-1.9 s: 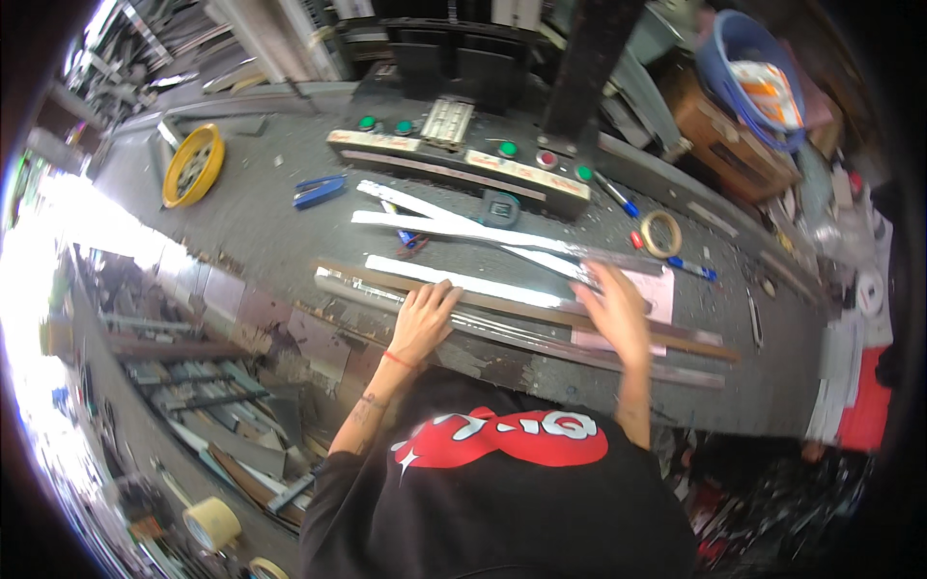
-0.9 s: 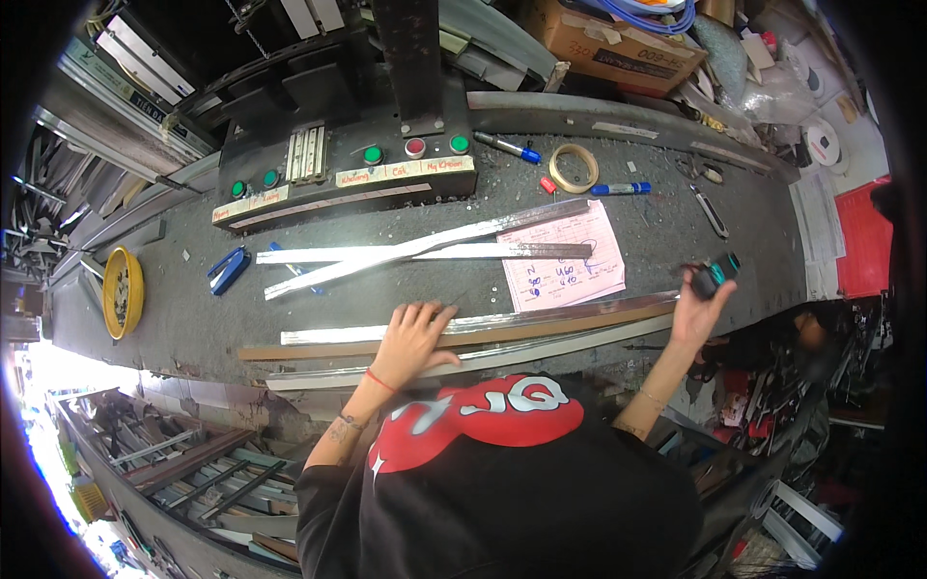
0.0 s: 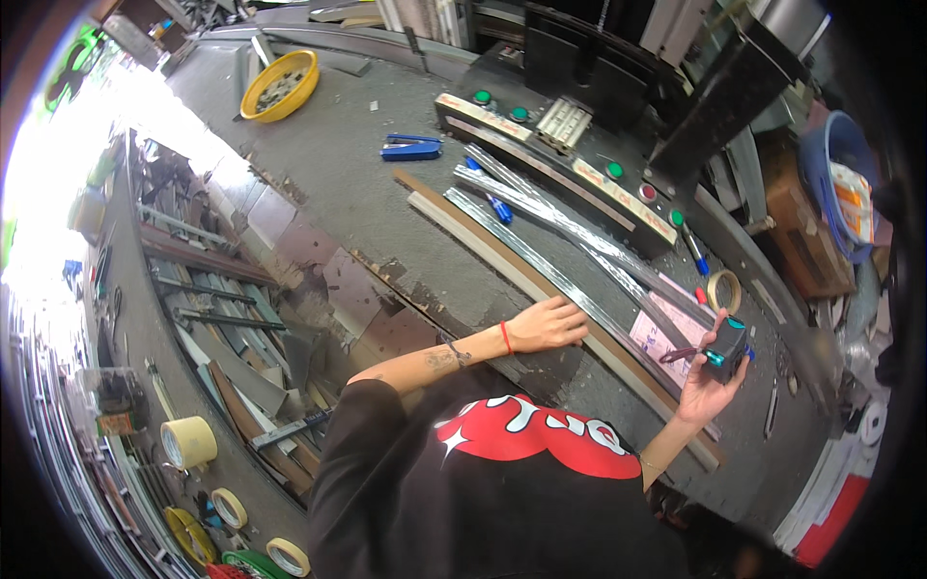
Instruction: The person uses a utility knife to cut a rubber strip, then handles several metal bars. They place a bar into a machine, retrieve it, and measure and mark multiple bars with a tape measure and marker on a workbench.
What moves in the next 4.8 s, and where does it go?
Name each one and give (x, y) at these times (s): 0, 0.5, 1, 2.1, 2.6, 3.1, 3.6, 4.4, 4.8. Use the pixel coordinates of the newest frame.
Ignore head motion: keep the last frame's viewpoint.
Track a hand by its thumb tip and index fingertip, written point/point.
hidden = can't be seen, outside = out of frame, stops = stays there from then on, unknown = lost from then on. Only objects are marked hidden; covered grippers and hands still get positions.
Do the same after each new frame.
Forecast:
teal and black tape measure: (726, 347) (575, 368) (727, 451) (713, 439) (657, 410) (689, 399) (751, 429) (744, 429) (743, 428)
left hand: (575, 340)/(583, 325) (584, 349)/(568, 334) (409, 186)/(399, 190) (573, 302)/(590, 295) (656, 410)/(661, 384) (599, 321)/(583, 320) (421, 174)/(416, 176) (499, 242)/(497, 242) (509, 249)/(508, 247)
right hand: (747, 364)/(729, 318) (563, 383)/(595, 318) (716, 471)/(730, 438) (710, 453)/(726, 429) (654, 412)/(675, 397) (678, 401)/(696, 394) (731, 434)/(738, 426) (726, 443)/(737, 432) (723, 445)/(732, 437)

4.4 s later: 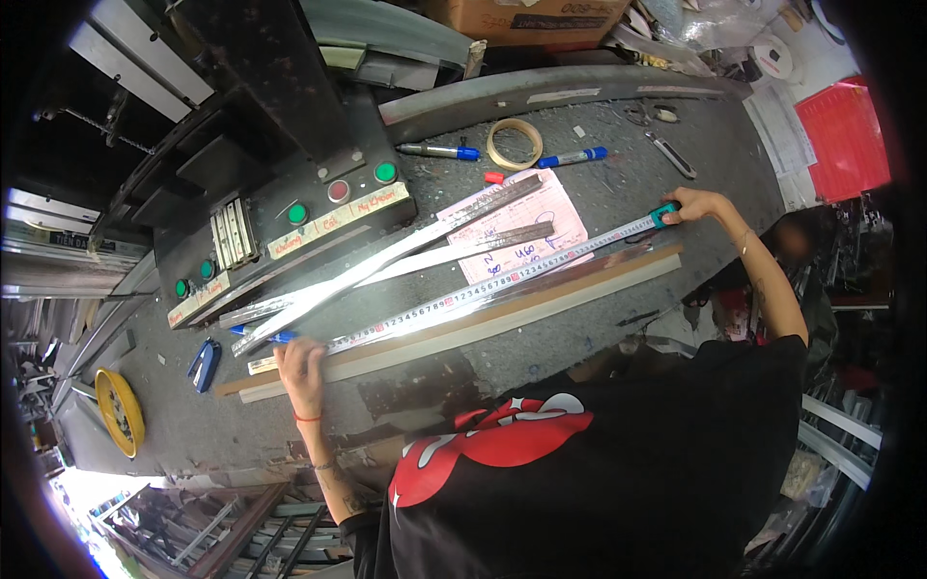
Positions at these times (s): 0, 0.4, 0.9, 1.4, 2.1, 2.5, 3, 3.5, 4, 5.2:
teal and black tape measure: (666, 214) (664, 214) (661, 216) (665, 207) (608, 293) (606, 294) (585, 262) (586, 258) stops
blue marker: (265, 334) (265, 334) (265, 334) (265, 334) (265, 334) (265, 334) (265, 334) (275, 326) (458, 378) (596, 237)
left hand: (316, 350)/(316, 351) (326, 345)/(324, 346) (333, 349)/(330, 350) (335, 328)/(333, 328) (253, 384)/(241, 381) (249, 382)/(248, 385) (247, 379)/(249, 385) (292, 332)/(289, 314) (458, 375)/(466, 349) (378, 357)/(375, 348)
right hand: (665, 223)/(664, 200) (664, 226)/(664, 207) (666, 230)/(667, 213) (668, 204)/(666, 184) (615, 260)/(622, 244) (608, 262)/(617, 244) (604, 244)/(612, 219) (593, 235)/(597, 199) (464, 377)/(455, 325) (573, 239)/(597, 218)

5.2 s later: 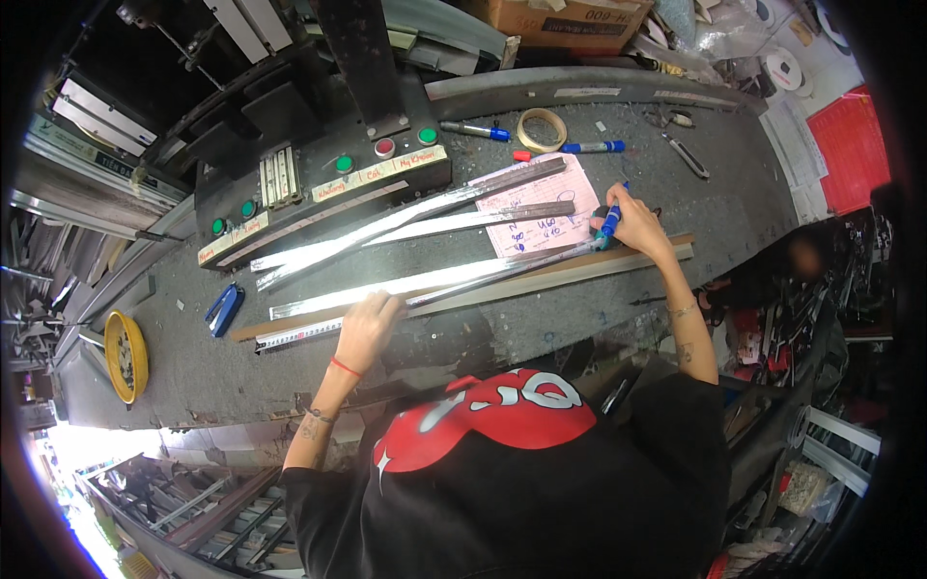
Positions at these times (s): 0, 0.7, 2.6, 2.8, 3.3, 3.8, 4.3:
teal and black tape measure: (601, 229) (621, 229) (637, 260) (638, 261) (636, 260) (627, 268) (624, 269)
blue marker: (613, 217) (647, 230) (660, 273) (659, 275) (659, 270) (649, 279) (642, 275)
light grey metal bar: (475, 297) (447, 303) (455, 314) (450, 318) (448, 316) (458, 321) (467, 318)
left hand: (400, 314)/(397, 305) (422, 318)/(415, 302) (412, 326)/(410, 315) (415, 331)/(410, 319) (431, 334)/(417, 319) (427, 338)/(416, 320) (422, 336)/(408, 318)
right hand: (592, 220)/(615, 203) (627, 241)/(641, 209) (632, 268)/(658, 258) (631, 269)/(658, 259) (631, 269)/(655, 255) (623, 279)/(646, 262) (622, 282)/(640, 262)

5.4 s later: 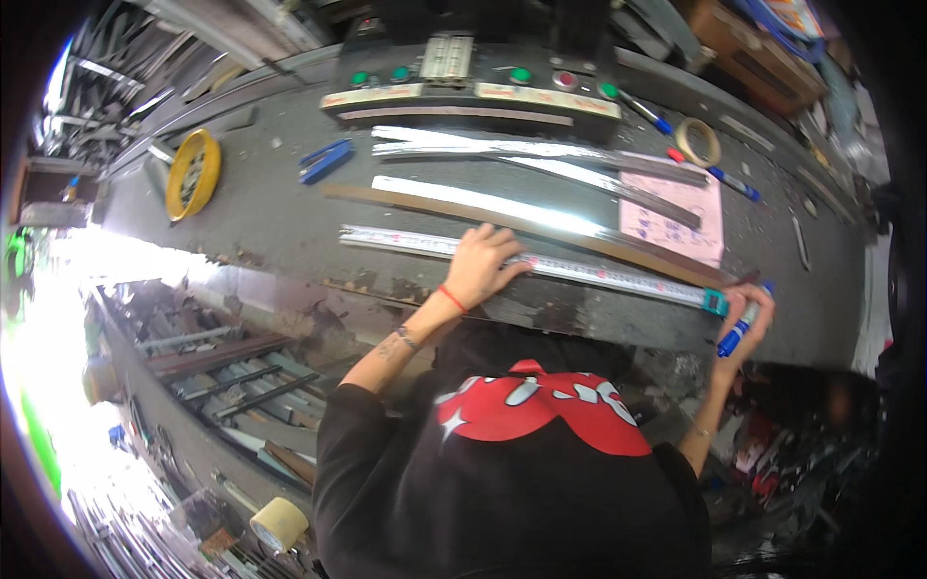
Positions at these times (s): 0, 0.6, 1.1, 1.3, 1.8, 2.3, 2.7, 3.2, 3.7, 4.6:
teal and black tape measure: (717, 303) (722, 303) (722, 303) (722, 303) (722, 303) (722, 303) (722, 303) (714, 306) (707, 309) (744, 284)
blue marker: (743, 323) (651, 309) (644, 315) (644, 315) (647, 313) (643, 314) (670, 326) (718, 333) (716, 333) (753, 311)
right hand: (739, 292)/(746, 292) (624, 280)/(628, 284) (617, 288)/(622, 293) (615, 288)/(622, 292) (617, 287)/(622, 292) (614, 288)/(619, 291) (661, 291)/(665, 281) (697, 324)/(728, 312) (700, 323)/(726, 314) (735, 298)/(761, 293)

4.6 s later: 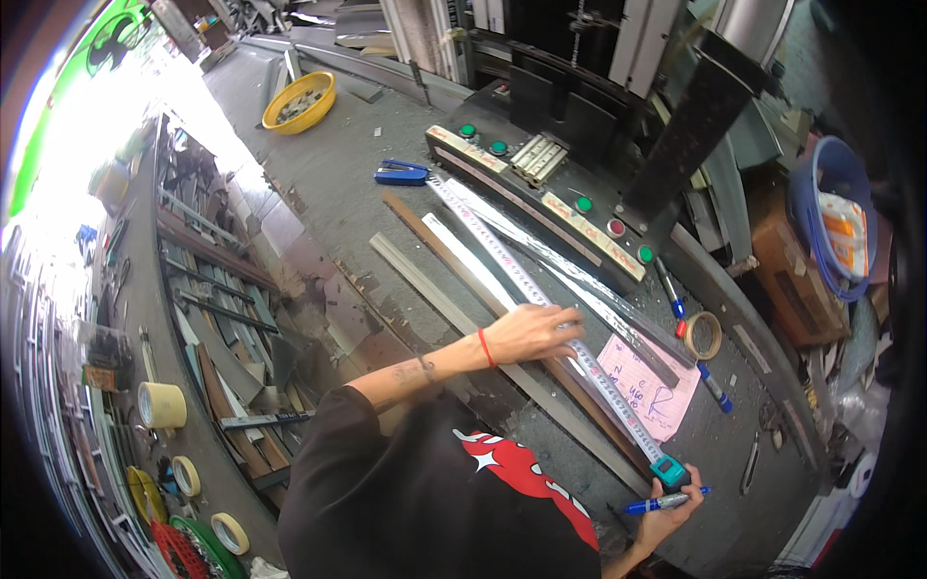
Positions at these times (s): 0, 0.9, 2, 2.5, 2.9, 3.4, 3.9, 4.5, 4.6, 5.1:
teal and black tape measure: (669, 472) (696, 488) (660, 423) (650, 430) (641, 428) (633, 440) (639, 433) (644, 416) stops
blue marker: (666, 501) (689, 523) (666, 453) (661, 458) (649, 456) (631, 470) (635, 468) (650, 440) (645, 450) (575, 387)
brown metal bar: (521, 333) (521, 333) (519, 330) (522, 356) stops
shiny silver metal bar: (539, 330) (554, 355) (575, 325) stops
left hand: (570, 358)/(571, 336) (596, 408)/(604, 389) (576, 418)/(580, 399) (559, 360)/(567, 348) (558, 359)/(561, 347) (550, 357)/(550, 350) (517, 323)/(518, 319) (522, 327)/(519, 321) (523, 328)/(519, 321) (531, 332)/(525, 323)
right hand: (658, 482)/(682, 488) (680, 495)/(707, 511) (647, 433)/(679, 436) (644, 441)/(674, 440) (633, 442)/(662, 438) (620, 456)/(646, 452) (619, 452)/(652, 450) (645, 420)/(663, 426) (654, 418)/(660, 423) (563, 352)/(552, 347)

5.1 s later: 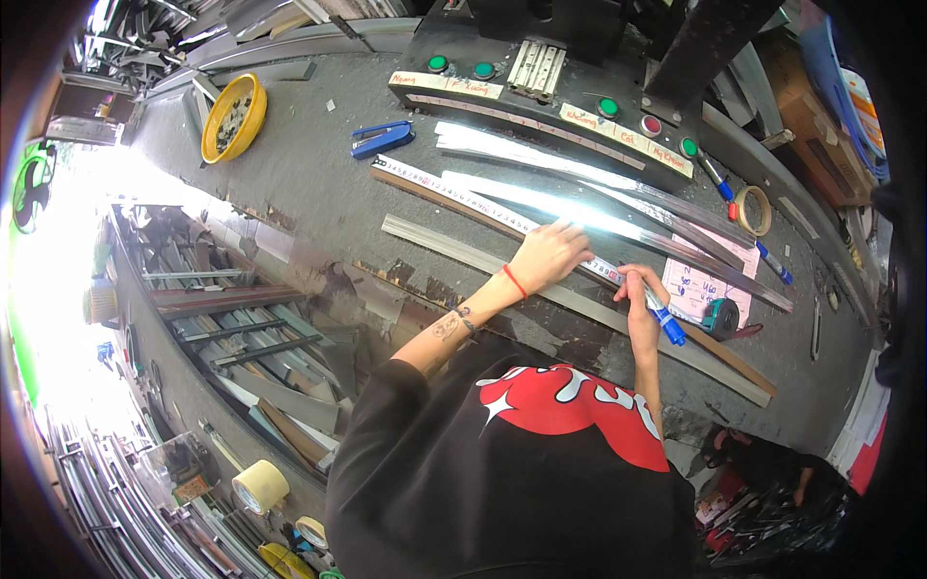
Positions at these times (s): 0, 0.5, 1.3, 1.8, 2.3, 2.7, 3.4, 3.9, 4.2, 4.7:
teal and black tape measure: (720, 317) (720, 317) (717, 312) (729, 339) (719, 349) (718, 348) (726, 352) (721, 345) (721, 349) (724, 338)
blue marker: (655, 307) (668, 322) (717, 316) (715, 364) (704, 372) (705, 375) (699, 366) (738, 369) stops
left hand: (588, 257)/(578, 250) (587, 263)/(581, 252) (588, 266)/(580, 253) (590, 268)/(583, 254) (597, 277)/(595, 262) (604, 273)/(599, 267) (612, 282)/(604, 269) (620, 280)/(614, 268) stops
right hand: (632, 273)/(618, 270) (647, 284)/(644, 276) (705, 306)/(736, 305) (713, 331)/(737, 355) (698, 338)/(725, 367) (695, 341)/(727, 369) (711, 338)/(709, 300) (752, 337)/(753, 339) (757, 348)/(754, 342) (759, 339)/(759, 334)

